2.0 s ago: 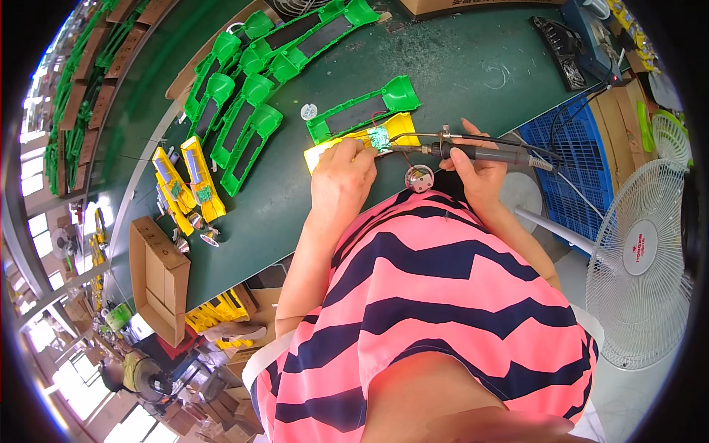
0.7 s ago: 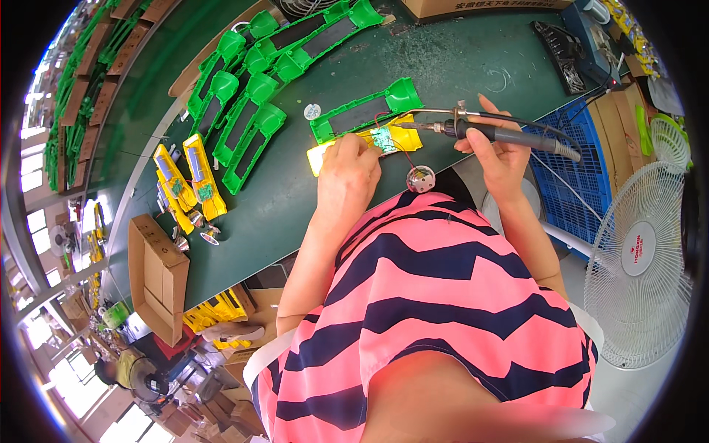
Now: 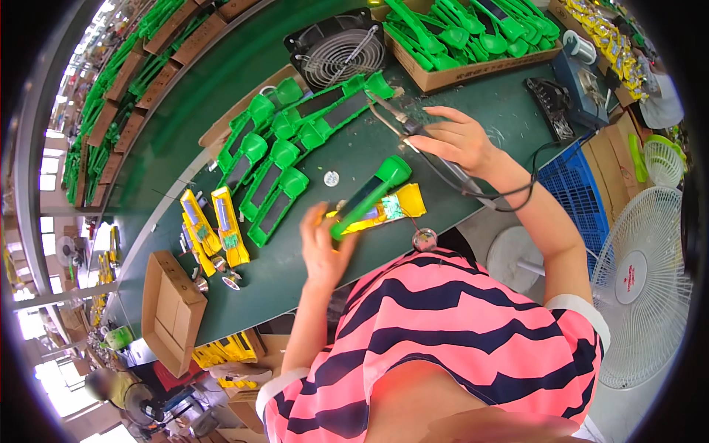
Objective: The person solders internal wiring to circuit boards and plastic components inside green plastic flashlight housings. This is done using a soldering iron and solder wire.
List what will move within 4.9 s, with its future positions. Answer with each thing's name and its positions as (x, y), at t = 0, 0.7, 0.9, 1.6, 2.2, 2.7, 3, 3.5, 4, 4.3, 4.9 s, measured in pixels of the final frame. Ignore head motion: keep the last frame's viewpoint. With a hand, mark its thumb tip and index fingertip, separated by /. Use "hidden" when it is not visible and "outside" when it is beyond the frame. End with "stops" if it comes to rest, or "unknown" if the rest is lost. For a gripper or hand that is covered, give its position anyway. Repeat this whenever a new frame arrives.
soldering iron: (434, 150) (392, 120) (392, 117) (455, 171) (472, 184) (461, 189) (447, 201) (443, 184) (432, 186) (431, 188) (468, 205)
green flashlight housing half: (369, 197) (219, 69) (223, 73) (246, 73) stops
yellow flashlight half with circuit board: (377, 212) (248, 64) (252, 71) (258, 64) stops
green flashlight housing half: (348, 109) (348, 109) (346, 116) (408, 158) (418, 164) (409, 175) (395, 203) (389, 206) (381, 207) (382, 207) (391, 209)
yellow flashlight half with circuit board: (199, 223) (199, 223) (199, 223) (190, 212) (371, 231) (376, 239) stops
left hand: (347, 231)/(336, 216) (246, 79)/(221, 82) (249, 86)/(222, 89) (175, 203)/(165, 182) (335, 235)/(316, 227) (402, 225)/(403, 220) (354, 209)/(350, 203) (355, 216)/(356, 213) stops
right hand: (433, 149)/(415, 139) (404, 116)/(377, 113) (404, 115)/(376, 111) (453, 176)/(439, 153) (457, 183)/(454, 161) (452, 193)/(450, 172) (438, 214)/(429, 190) (428, 192)/(424, 186) (416, 194)/(412, 188) (414, 197)/(410, 190) (451, 211)/(453, 190)

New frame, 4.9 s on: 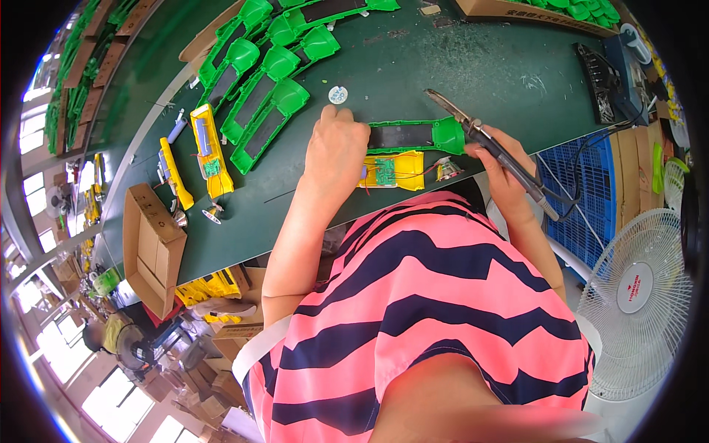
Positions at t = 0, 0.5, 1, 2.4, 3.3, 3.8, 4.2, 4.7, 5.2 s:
soldering iron: (495, 150) (481, 138) (471, 140) (486, 117) (443, 162) (438, 151) (475, 146) (486, 172) (483, 170)
green flashlight housing half: (404, 136) (406, 130) (403, 133) (384, 134) (392, 134) (373, 129) (376, 114) stops
yellow flashlight half with circuit board: (374, 172) (374, 172) (374, 172) (374, 172) (374, 172) (378, 164) (382, 148) stops
left hand: (354, 141)/(357, 141) (356, 138)/(351, 140) (390, 162)/(399, 152) (386, 135)/(386, 135) (387, 133)/(385, 134) (368, 182)/(364, 162) (390, 160)/(393, 153) (387, 162)/(384, 159) (385, 158)/(383, 155)
right hand: (474, 152)/(480, 129) (462, 158)/(465, 120) (449, 155)/(455, 115) (464, 123)/(460, 115) (423, 186)/(426, 139) (424, 183)/(423, 129) (441, 162)/(446, 134) (466, 172)/(471, 155) (465, 172)/(467, 157)

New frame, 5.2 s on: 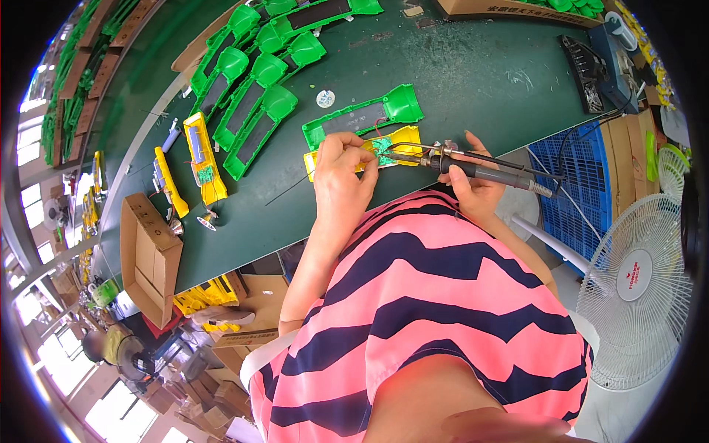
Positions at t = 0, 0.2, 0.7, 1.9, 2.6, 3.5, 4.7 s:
soldering iron: (469, 168) (479, 165) (472, 171) (474, 175) (477, 170) (470, 169) (511, 151)
left hand: (371, 162)/(369, 159) (371, 162)/(368, 160) (373, 162)/(366, 161) (371, 175)/(379, 163) (371, 175)/(379, 163) (372, 162)/(372, 159) (311, 132)/(308, 115)
right hand: (450, 171)/(452, 156) (458, 167)/(459, 152) (454, 174)/(458, 157) (454, 175)/(456, 159) (459, 172)/(461, 157) (448, 170)/(452, 155) (501, 152)/(506, 133)

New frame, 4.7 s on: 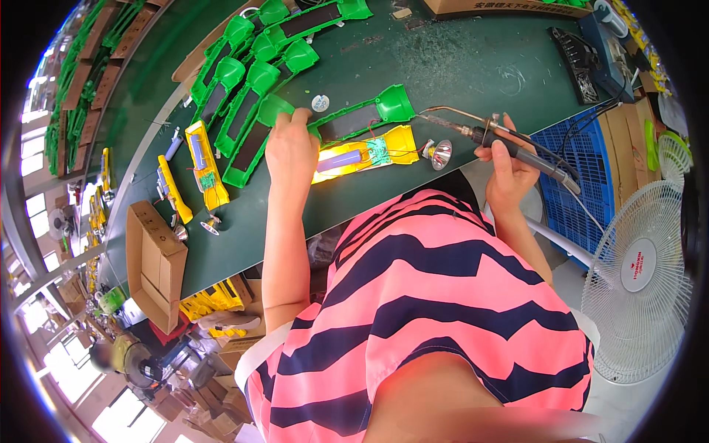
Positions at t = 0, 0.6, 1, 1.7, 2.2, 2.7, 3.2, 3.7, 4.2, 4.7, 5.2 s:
soldering iron: (504, 145) (535, 133) (537, 126) (577, 28) outside (573, 92) (480, 136) (479, 136) (460, 151) (454, 130) (442, 128)
green flashlight housing half: (357, 119) (364, 138) (338, 93) outside hidden hidden hidden hidden hidden hidden hidden
yellow flashlight half with circuit board: (362, 155) (379, 149) (355, 104) outside outside outside hidden hidden hidden hidden hidden
green flashlight housing half: hidden hidden hidden outside outside (501, 43) (418, 107) (414, 108) (393, 146) (387, 146) (381, 146)
yellow flashlight half with circuit board: (173, 190) (173, 190) (173, 190) (173, 190) (173, 190) (179, 189) (277, 187) (370, 183) stops
left hand: (309, 136)/(306, 120) (344, 172)/(331, 171) (299, 127)/(280, 125) (251, 5)/(228, 8) (147, 191)/(141, 203) (177, 170)/(153, 155) (232, 182)/(222, 184) (406, 170)/(414, 153) (349, 155)/(348, 147) (347, 156)/(348, 154) (347, 157)/(349, 155)
right hand: (494, 146)/(499, 127) (526, 129)/(533, 113) (523, 119)/(528, 107) (559, 13)/outside outside (543, 89)/(554, 72) (468, 135)/(475, 115) (464, 135)/(469, 114) (443, 162)/(444, 137) (435, 134)/(434, 126) (417, 137)/(416, 131)

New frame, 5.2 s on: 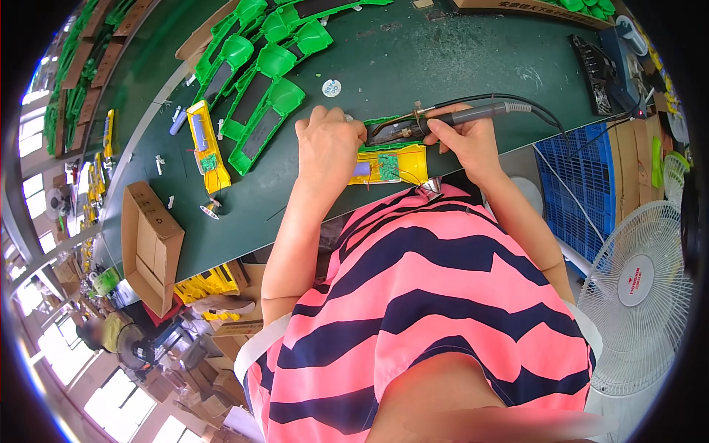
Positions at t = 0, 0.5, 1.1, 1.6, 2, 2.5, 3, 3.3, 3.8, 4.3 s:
soldering iron: (456, 117) (465, 126) (475, 139) (479, 131) (458, 128) (491, 114) (477, 111) (483, 117) (436, 148) (445, 141)
green flashlight housing half: (393, 131) (393, 131) (403, 133) (404, 130) (379, 129) (379, 129) (380, 130) (378, 129) (379, 126) (368, 131)
left hand: (357, 140)/(358, 138) (356, 140)/(357, 138) (349, 142)/(349, 140) (396, 160)/(408, 145) (393, 144)/(398, 139) (381, 136)/(385, 133) (380, 136)/(384, 133) (381, 136)/(385, 133) (380, 136)/(384, 133) (364, 187)/(354, 173)
right hand: (430, 124)/(429, 118) (450, 132)/(446, 120) (451, 153)/(464, 113) (454, 145)/(466, 109) (438, 143)/(443, 105) (472, 121)/(470, 110) (455, 116)/(454, 108) (464, 123)/(463, 114) (414, 184)/(425, 122) (418, 178)/(427, 117)

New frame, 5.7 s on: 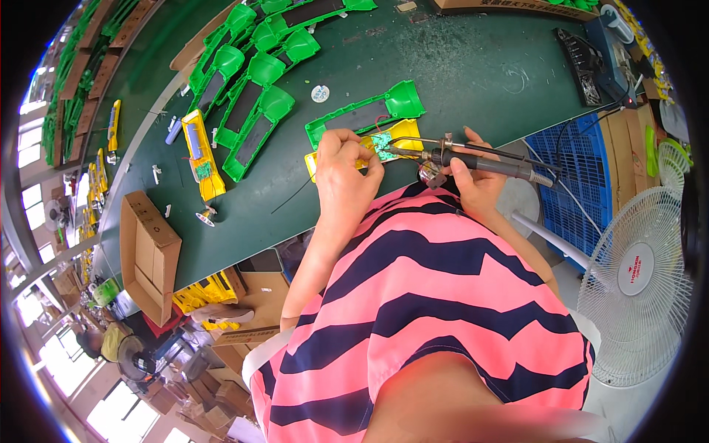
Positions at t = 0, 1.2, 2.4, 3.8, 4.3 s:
soldering iron: (471, 162) (476, 162) (475, 169) (480, 159) (494, 155)
left hand: (371, 160)/(366, 158) (319, 168)/(318, 161) (369, 172)/(379, 162) unknown
right hand: (452, 162)/(454, 149) (457, 163)/(459, 147) (454, 169)/(458, 154) (458, 160)/(462, 146) (480, 155)/(483, 138)

